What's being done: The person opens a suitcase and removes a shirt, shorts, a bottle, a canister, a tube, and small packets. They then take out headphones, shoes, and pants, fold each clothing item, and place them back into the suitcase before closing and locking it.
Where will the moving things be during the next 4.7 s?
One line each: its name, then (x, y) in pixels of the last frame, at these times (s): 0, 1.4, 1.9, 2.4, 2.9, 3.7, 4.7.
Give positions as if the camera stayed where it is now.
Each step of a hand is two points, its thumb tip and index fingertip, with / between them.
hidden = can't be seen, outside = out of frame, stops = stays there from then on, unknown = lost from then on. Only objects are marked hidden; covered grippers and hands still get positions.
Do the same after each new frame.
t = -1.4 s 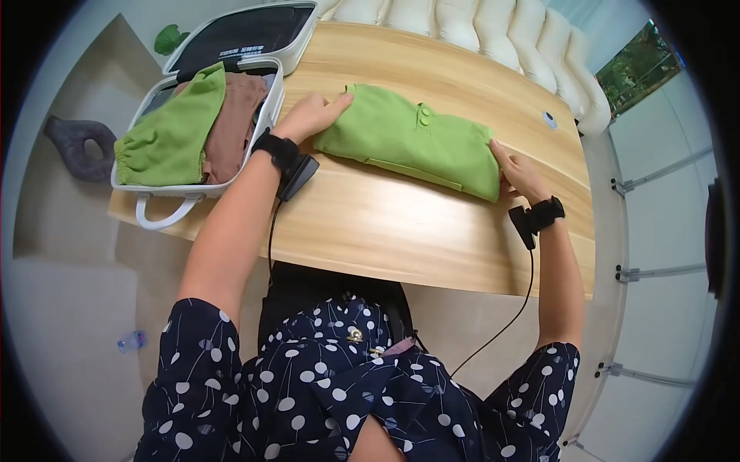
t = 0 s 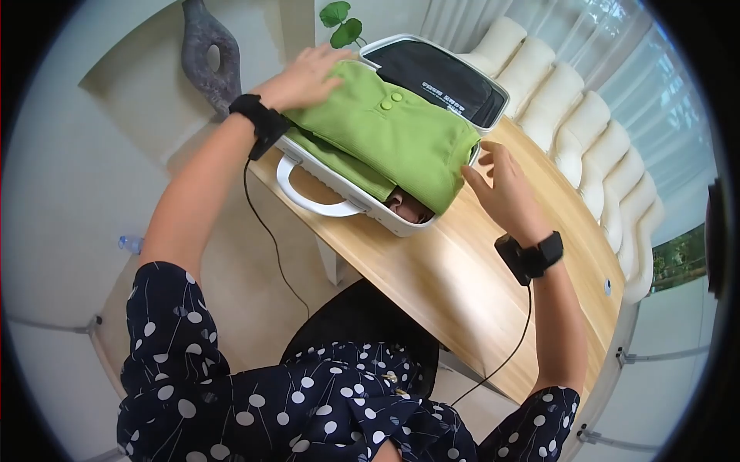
folded green buttoned shirt: (387, 129) (376, 134) (409, 170) (439, 199) (435, 215) (435, 215) hidden
white ribbed suitcase: (387, 133) (395, 126) (431, 149) (458, 173) (467, 175) (452, 202) (479, 147)
left hand: (339, 83)/(345, 50) (315, 105)/(314, 85) (339, 119)/(354, 91) (362, 152)/(412, 91) (425, 98)/(430, 96) (452, 73)/(451, 83) (390, 63)/(409, 74)
right hand: (465, 173)/(480, 153) (423, 236)/(423, 229) (439, 282)/(433, 260) (484, 269)/(541, 204) (555, 204)/(559, 198) (567, 167)/(564, 181) (546, 267)/(566, 241)

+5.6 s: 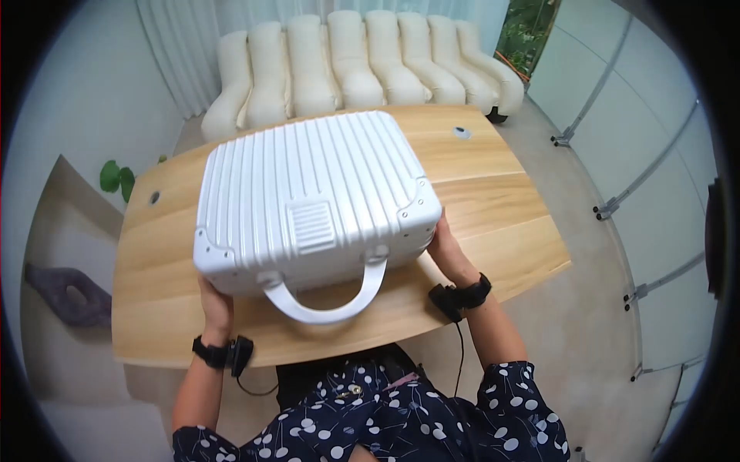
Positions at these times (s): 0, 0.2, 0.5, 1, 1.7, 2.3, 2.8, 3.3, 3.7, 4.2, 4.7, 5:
white ribbed suitcase: (317, 206) (319, 201) (319, 201) (319, 201) (317, 205) (319, 225) (319, 227) (319, 219) (321, 231) (313, 216) stops
left hand: (196, 269)/(209, 248) (194, 271)/(212, 251) (194, 273)/(208, 253) (202, 281)/(207, 263) (237, 178)/(247, 175) (247, 168)/(255, 169) (233, 173)/(240, 175) (207, 293)/(214, 280) (215, 330)/(221, 313) (226, 290)/(232, 276) stops
right hand: (441, 207)/(420, 193) (443, 204)/(415, 193) (439, 207)/(418, 192) (442, 212)/(418, 200) (386, 123)/(362, 134) (355, 135)/(344, 149) (371, 146)/(369, 148) (443, 233)/(439, 229) (442, 244)/(436, 238) (439, 224)/(432, 222) (436, 229)/(434, 229) (436, 231)/(433, 231)

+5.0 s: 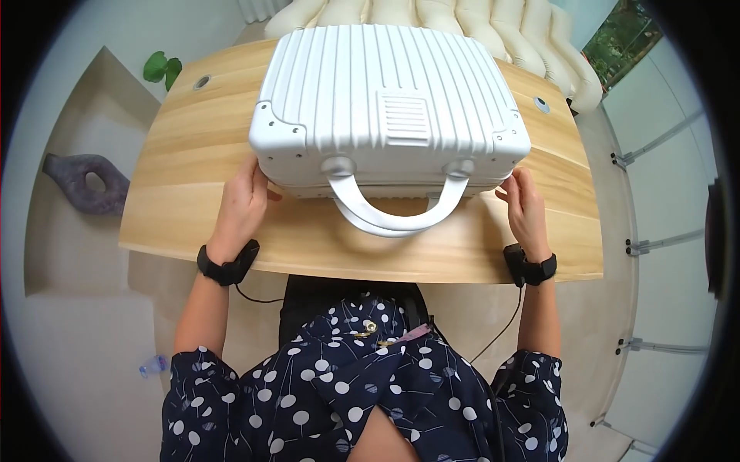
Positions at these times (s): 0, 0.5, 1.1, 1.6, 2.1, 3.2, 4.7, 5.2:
left hand: (259, 167)/(271, 155) (335, 185)/(348, 134) (365, 151)/(389, 109) (327, 128)/(331, 89) (261, 157)/(269, 136) (261, 153)/(272, 124) (389, 215)/(396, 201) (377, 212)/(381, 202)
right hand: (508, 177)/(504, 177) (513, 176)/(506, 172) (515, 201)/(510, 194) (414, 209)/(412, 200) (395, 220)/(388, 194) (356, 239)/(369, 220) (369, 235)/(372, 221) (358, 250)/(355, 228)

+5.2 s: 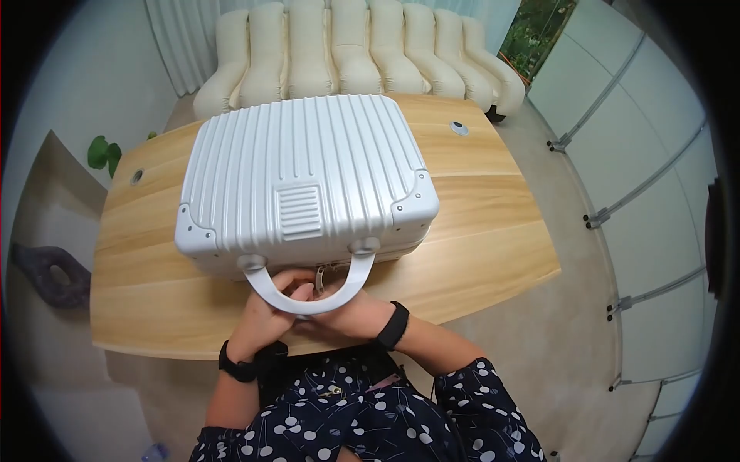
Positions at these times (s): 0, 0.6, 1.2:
right hand: (305, 325)/(297, 306) (314, 323)/(299, 297) (332, 311)/(316, 300)

